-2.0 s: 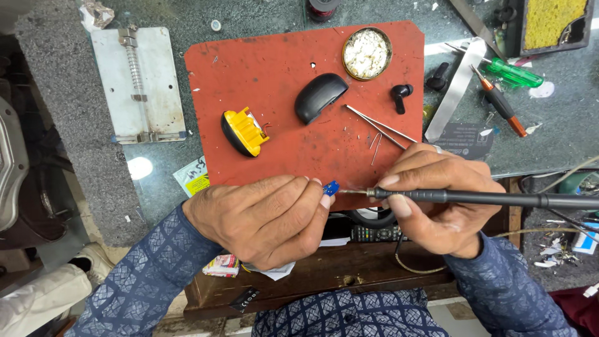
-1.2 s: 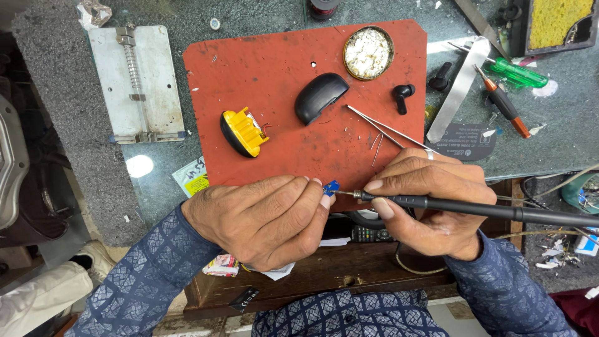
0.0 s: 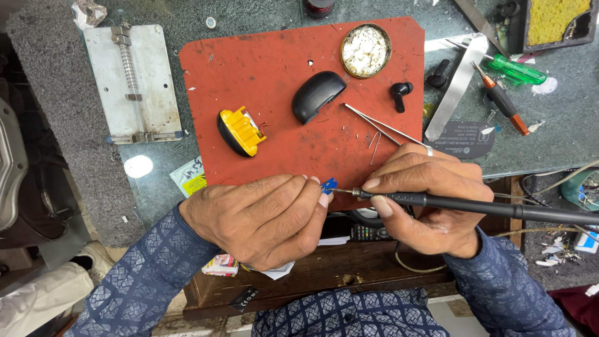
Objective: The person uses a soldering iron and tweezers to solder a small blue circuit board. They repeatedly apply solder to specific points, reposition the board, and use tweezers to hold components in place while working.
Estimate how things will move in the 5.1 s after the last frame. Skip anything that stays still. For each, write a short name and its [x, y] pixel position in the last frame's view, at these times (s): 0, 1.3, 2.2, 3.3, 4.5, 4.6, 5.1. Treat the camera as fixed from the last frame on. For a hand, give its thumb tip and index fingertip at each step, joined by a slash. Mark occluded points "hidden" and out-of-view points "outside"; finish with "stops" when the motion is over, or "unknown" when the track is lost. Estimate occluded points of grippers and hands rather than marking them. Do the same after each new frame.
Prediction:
black soldering iron: [473, 206] [474, 198] [474, 201] [486, 202] [489, 231] [490, 231] [491, 222]
right hand: [378, 195]/[379, 181] [376, 199]/[370, 185] [377, 199]/[371, 184] [410, 184]/[408, 173] [405, 177]/[415, 174] [405, 176]/[415, 173] [409, 170]/[416, 166]

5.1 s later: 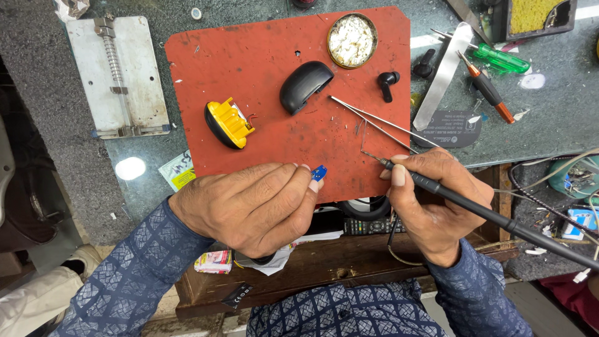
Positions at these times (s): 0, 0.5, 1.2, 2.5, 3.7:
black soldering iron: [479, 210] [480, 200] [481, 198] [458, 216] [458, 212]
right hand: [399, 161]/[406, 158] [400, 157]/[405, 153] [404, 157]/[407, 156] [364, 193]/[362, 175] [364, 198]/[356, 182]

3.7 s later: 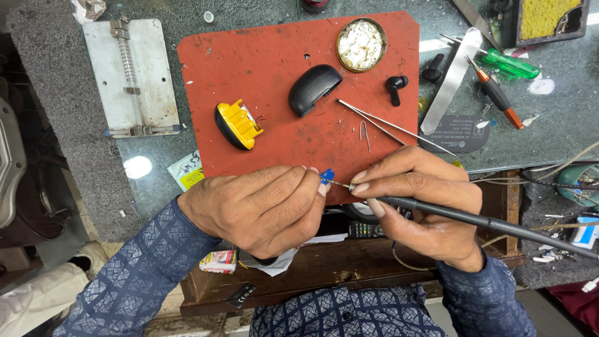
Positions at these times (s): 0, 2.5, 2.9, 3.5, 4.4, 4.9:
small blue circuit board: [326, 176] hidden hidden [306, 133] [339, 143] [345, 152]
black soldering iron: [465, 217] outside outside hidden hidden hidden
right hand: [370, 201]/[363, 185] [576, 100]/[567, 81] outside outside [357, 145]/[352, 127] [372, 141]/[368, 127]

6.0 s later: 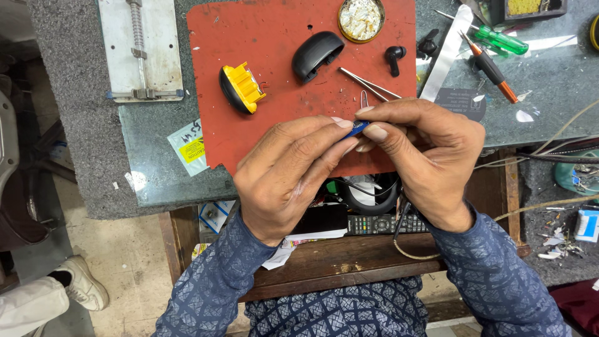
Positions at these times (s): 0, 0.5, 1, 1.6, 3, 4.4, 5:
small blue circuit board: [357, 128] [357, 128] [354, 129] [356, 127] [348, 128] [318, 98] [309, 94]
left hand: [346, 144]/[343, 125] [347, 147]/[345, 126] [344, 144]/[341, 123] [345, 144]/[342, 125] [343, 142]/[340, 121] [313, 114]/[313, 95] [306, 111]/[303, 89]
right hand: [375, 121]/[370, 110] [374, 122]/[369, 111] [374, 121]/[369, 111] [373, 120]/[368, 110] [369, 119]/[365, 108] [587, 14]/outside [392, 157]/[390, 131]

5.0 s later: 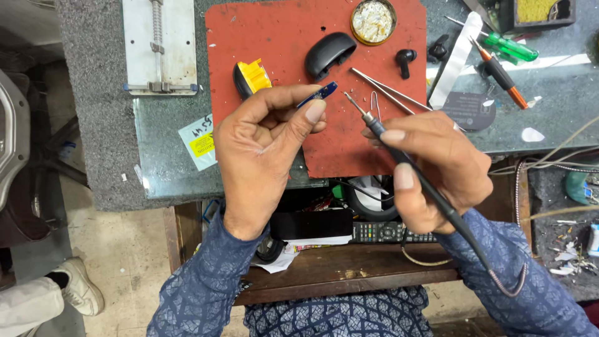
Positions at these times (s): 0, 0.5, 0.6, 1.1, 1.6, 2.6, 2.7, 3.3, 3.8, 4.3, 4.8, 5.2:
small blue circuit board: [319, 95] [319, 96] [319, 96] [319, 98] [319, 98] [321, 98] [321, 98] [320, 97] [319, 97] [362, 125] [371, 143] [371, 144]
black soldering iron: [433, 194] [401, 189] [401, 189] [399, 189] [399, 190] [401, 189] [400, 189] [399, 188] [397, 187] [437, 161] [437, 167] [437, 169]
left hand: [316, 111]/[314, 90] [315, 113]/[313, 93] [315, 113]/[313, 93] [315, 114]/[313, 93] [315, 114]/[313, 94] [316, 114]/[314, 93] [316, 115]/[314, 93] [315, 114]/[313, 93] [315, 115]/[314, 94] [343, 139]/[342, 121] [353, 156]/[356, 134] [352, 157]/[355, 135]
right hand: [401, 158]/[399, 131] [364, 158]/[365, 142] stops

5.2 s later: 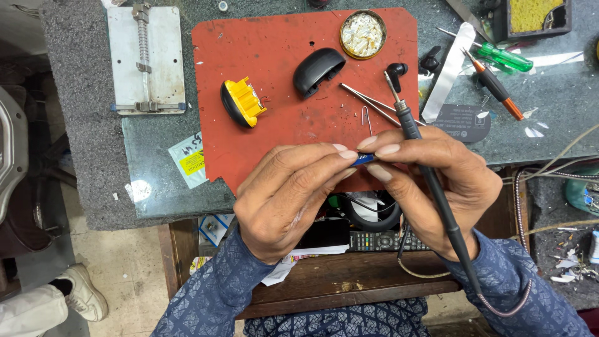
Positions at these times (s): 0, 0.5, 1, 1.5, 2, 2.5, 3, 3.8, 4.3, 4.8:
small blue circuit board: [363, 159] [353, 148] [341, 139] [336, 137] [315, 139] [307, 140] [313, 141] [318, 145] stops
black soldering iron: [431, 183] [490, 175] outside outside outside outside outside outside hidden hidden
long metal tweezers: [387, 109] [387, 109] [387, 109] [387, 109] [387, 109] [387, 109] [397, 114] [444, 147] [431, 175] [436, 168]
left hand: [345, 172]/[345, 152] [340, 160]/[340, 142] [332, 149]/[332, 131] [332, 147]/[329, 127] [310, 150]/[309, 134] [310, 160]/[304, 134] [308, 153]/[302, 138] [317, 157]/[309, 136] [320, 164]/[311, 140] [320, 161]/[311, 138]
right hand: [379, 165]/[388, 147] [474, 127]/[497, 101] outside outside [403, 131]/[417, 101] [350, 41]/outside [412, 134]/[418, 112] [384, 145]/[403, 131] [367, 165]/[387, 151] [370, 161]/[393, 145]

